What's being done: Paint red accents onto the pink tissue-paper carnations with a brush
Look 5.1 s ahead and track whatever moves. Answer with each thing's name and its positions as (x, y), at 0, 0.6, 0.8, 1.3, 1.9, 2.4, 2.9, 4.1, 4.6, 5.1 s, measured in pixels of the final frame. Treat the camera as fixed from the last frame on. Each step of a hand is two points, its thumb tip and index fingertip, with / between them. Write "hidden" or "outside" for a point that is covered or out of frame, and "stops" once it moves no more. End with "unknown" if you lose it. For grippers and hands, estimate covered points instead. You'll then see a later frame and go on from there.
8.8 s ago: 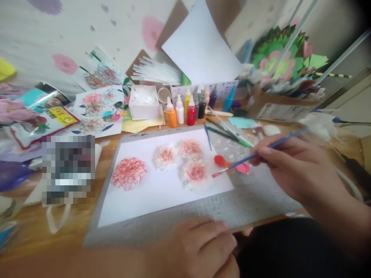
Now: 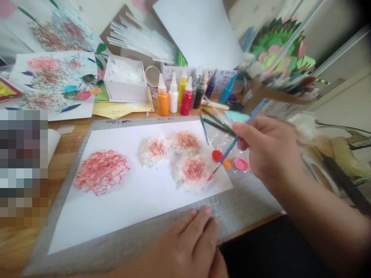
blue-handled paintbrush: (237, 140) (221, 154) (222, 148) (225, 152) (212, 150) (210, 149) (233, 150) (247, 138) (238, 139) (245, 126)
left hand: (211, 259)/(216, 251) (213, 259)/(220, 254) (215, 259)/(219, 253) (216, 260)/(218, 253) (217, 261)/(219, 256) (219, 261)/(218, 238) (217, 264)/(216, 251) (209, 261)/(217, 252) unknown
right hand: (231, 126)/(240, 144) (213, 140)/(227, 160) (216, 138)/(226, 158) (217, 138)/(226, 158) (208, 140)/(218, 158) (206, 136)/(215, 157) (229, 136)/(240, 156) (239, 132)/(249, 147) (229, 140)/(239, 156) (234, 126)/(241, 145)

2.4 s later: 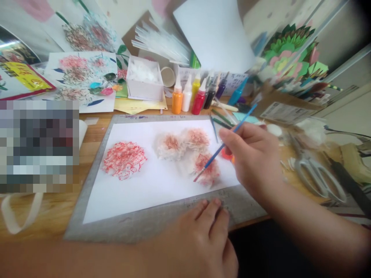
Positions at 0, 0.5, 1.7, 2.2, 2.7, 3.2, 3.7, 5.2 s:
blue-handled paintbrush: (225, 143) (246, 146) (260, 136) (252, 135) (261, 123) (257, 123) (238, 145) (233, 144)
left hand: (230, 242)/(228, 224) (226, 246)/(225, 236) (219, 243)/(226, 237) unknown
right hand: (222, 132)/(229, 150) (242, 133)/(253, 151) (252, 130)/(261, 144) (245, 136)/(252, 150) (250, 123)/(255, 140) (243, 122)/(245, 134) (225, 150)/(222, 148) (226, 144)/(222, 143)

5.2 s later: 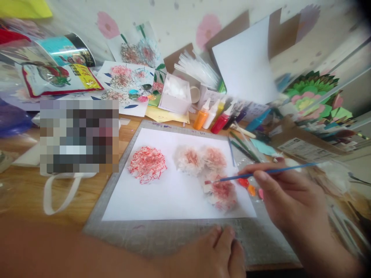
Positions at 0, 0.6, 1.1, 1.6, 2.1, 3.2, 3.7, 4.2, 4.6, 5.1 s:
blue-handled paintbrush: (261, 173) (260, 174) (251, 176) (252, 176) outside outside (336, 241) outside outside hidden
crumpled white wiping tissue: (337, 178) (337, 178) (337, 178) (337, 178) (337, 178) (337, 178) (337, 178) (308, 184) (320, 191) outside
left hand: (233, 259)/(240, 250) (244, 267)/(241, 246) (251, 274)/(243, 247) (254, 277)/(243, 249) outside outside outside/(342, 267) outside outside unknown
right hand: (254, 171)/(248, 169) (254, 170)/(253, 172) (247, 165)/(246, 171) (250, 169)/(249, 168) outside outside outside (340, 169)/(341, 163) outside/(364, 173) unknown

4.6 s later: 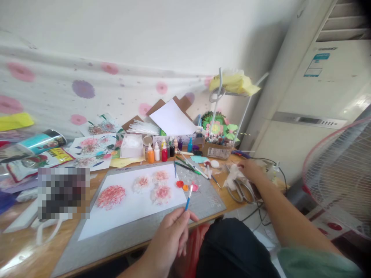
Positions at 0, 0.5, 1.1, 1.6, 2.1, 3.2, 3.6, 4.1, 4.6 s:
blue-handled paintbrush: (187, 205) (184, 217) (186, 228) (187, 232) (184, 227) (174, 223) stops
crumpled white wiping tissue: (233, 175) (203, 200) (207, 219) (203, 234) (218, 210) (192, 220) (178, 217) (178, 216) (183, 215)
left hand: (190, 209)/(196, 222) (188, 222)/(187, 243) (187, 234)/(188, 262) (189, 240)/(195, 273) (183, 238)/(195, 259) (176, 229)/(178, 251) (178, 228)/(177, 247) (175, 230)/(174, 249) (175, 231)/(178, 248)
right hand: (237, 159)/(236, 157) (194, 202)/(189, 206) (192, 208)/(194, 209) (203, 204)/(200, 207) (196, 201)/(192, 198) (187, 199)/(179, 199) (180, 203)/(180, 199) (180, 198)/(182, 201) (189, 192)/(192, 199)

